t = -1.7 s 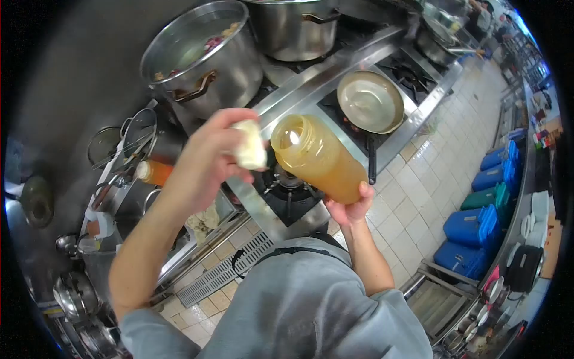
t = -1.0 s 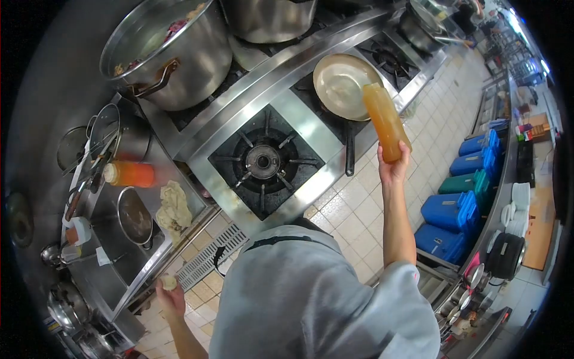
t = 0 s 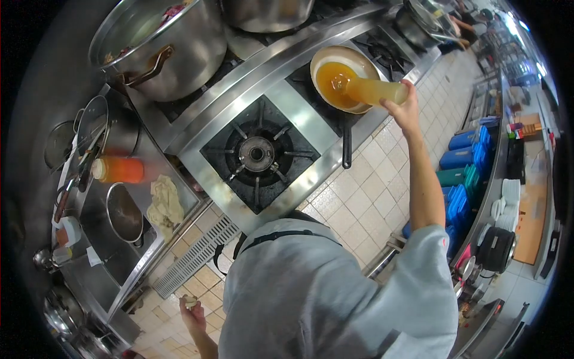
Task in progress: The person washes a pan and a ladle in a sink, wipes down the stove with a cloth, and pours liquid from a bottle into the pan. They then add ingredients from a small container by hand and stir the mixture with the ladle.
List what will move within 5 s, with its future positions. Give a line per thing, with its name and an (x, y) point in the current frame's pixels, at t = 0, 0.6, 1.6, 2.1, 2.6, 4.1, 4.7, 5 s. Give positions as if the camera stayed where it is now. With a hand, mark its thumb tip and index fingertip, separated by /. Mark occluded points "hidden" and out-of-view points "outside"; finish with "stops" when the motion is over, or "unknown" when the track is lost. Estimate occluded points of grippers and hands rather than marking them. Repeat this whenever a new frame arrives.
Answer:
translucent yellowish squeeze bottle: (375, 92) (374, 53) (383, 47) (381, 48) (371, 89) (177, 218) (96, 241) (99, 238)
small white bottle cap: (190, 301) (203, 306) (202, 304) (191, 309) (177, 319) (143, 189) stops
left hand: (180, 298)/(185, 295) (192, 303)/(197, 299) (192, 299)/(195, 296) (183, 306)/(187, 305) (167, 325)/(167, 314) (160, 241)/(140, 212) (90, 245)/(88, 228) (77, 194)/(84, 189)
right hand: (384, 100)/(403, 81) (382, 50)/(393, 23) (394, 50)/(401, 18) (395, 68)/(402, 37) (390, 105)/(394, 100) (188, 213)/(177, 204) (100, 254)/(98, 225) (98, 250)/(98, 223)

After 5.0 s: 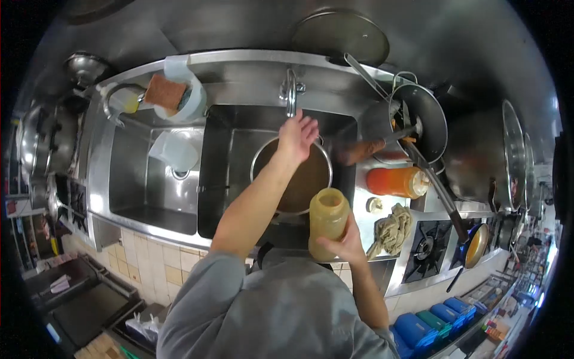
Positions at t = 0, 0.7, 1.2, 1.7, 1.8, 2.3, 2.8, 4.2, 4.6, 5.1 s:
translucent yellowish squeeze bottle: (328, 224) (302, 181) (285, 183) (293, 169) (295, 166) (304, 152) (297, 159) (292, 150) (302, 185) (295, 189)
crumpled beige cloth: (392, 230) (392, 230) (392, 230) (392, 230) (392, 230) (392, 230) (391, 228) (404, 207) stops
left hand: (298, 109)/(303, 112) (304, 108)/(311, 110) (308, 137)/(301, 132) (273, 136)/(278, 122) (278, 136)/(281, 122) (302, 139)/(297, 136) (290, 141)/(282, 141) (277, 141)/(271, 138) (251, 182)/(252, 181) (264, 159)/(279, 163)
right hand: (320, 240)/(336, 202) (294, 189)/(315, 165) (281, 169)/(304, 141) (262, 118)/(269, 106) (260, 114)/(263, 105) (339, 193)/(339, 189) (387, 232)/(411, 212) (344, 197)/(342, 189) (362, 198)/(333, 182) (303, 212)/(335, 179)

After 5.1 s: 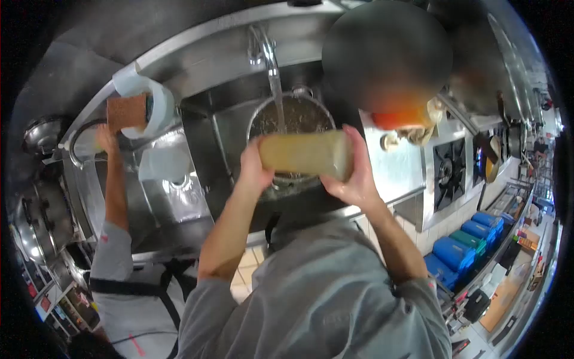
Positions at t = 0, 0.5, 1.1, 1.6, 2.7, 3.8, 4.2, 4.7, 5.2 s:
translucent yellowish squeeze bottle: (306, 153) (307, 163) (315, 177) (332, 177) (275, 118) (280, 181) (359, 174) (436, 183) (430, 183)
left hand: (259, 133)/(277, 132) (268, 135)/(281, 134) (270, 144)/(285, 143) (295, 134)/(306, 135) (297, 124)/(268, 95) (277, 179)/(291, 170) (383, 186)/(366, 163) (446, 207)/(456, 173) (397, 160)/(399, 143)
right hand: (326, 177)/(349, 129) (330, 191)/(353, 143) (337, 207)/(358, 155) (350, 204)/(367, 156) (381, 198)/(386, 182) (405, 215)/(404, 204) (410, 220)/(409, 210) (411, 230)/(411, 223) (407, 230)/(408, 222)

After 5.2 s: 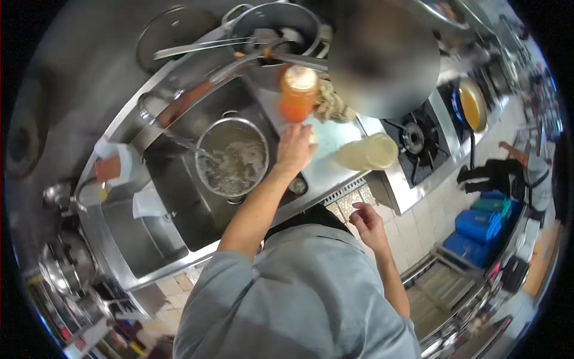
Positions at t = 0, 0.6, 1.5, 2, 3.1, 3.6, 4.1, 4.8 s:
small white bottle cap: (310, 138) (197, 135) (202, 124) (200, 122) (246, 161) (335, 150) (324, 143) (324, 143)
left hand: (317, 145)/(310, 127) (198, 138)/(189, 127) (180, 119)/(189, 114) (180, 124)/(186, 115) (181, 96)/(190, 94) (183, 87)/(189, 88) (204, 113)/(207, 109) (342, 145)/(345, 133)
right hand: (354, 216)/(354, 207) (208, 142)/(216, 133) (186, 122)/(187, 124) (186, 118)/(184, 123) (234, 155)/(242, 154) (322, 157)/(338, 151) (345, 219)/(354, 209) (386, 283)/(388, 279)

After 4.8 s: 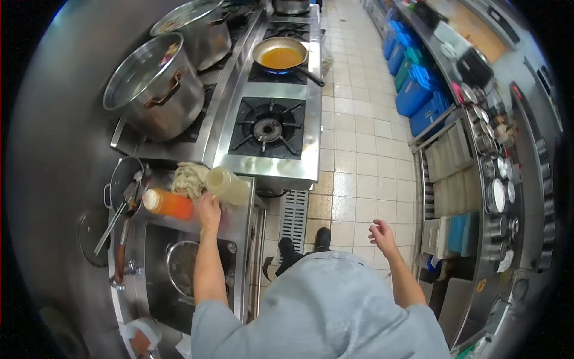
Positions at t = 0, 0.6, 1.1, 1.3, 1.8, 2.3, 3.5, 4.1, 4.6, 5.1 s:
left hand: (217, 200)/(211, 192) (200, 207)/(194, 198) (305, 169)/(298, 150) (384, 192)/(384, 174) (347, 222)/(342, 216) (397, 202)/(393, 195) unknown
right hand: (370, 228)/(372, 222) (354, 260)/(358, 254) (372, 285)/(375, 282) (376, 291)/(379, 290) (405, 311)/(403, 312) (426, 293)/(425, 295) (480, 308)/(481, 306) (481, 309)/(481, 308) (483, 306)/(483, 304) unknown

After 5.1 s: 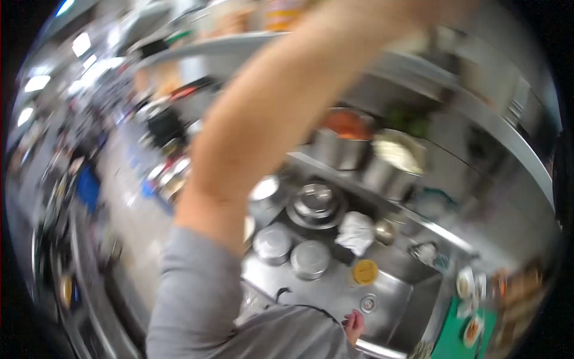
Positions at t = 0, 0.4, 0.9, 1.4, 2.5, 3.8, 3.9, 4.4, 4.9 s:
steel funnel: outside (128, 36) (184, 314) (135, 356) hidden hidden hidden hidden hidden

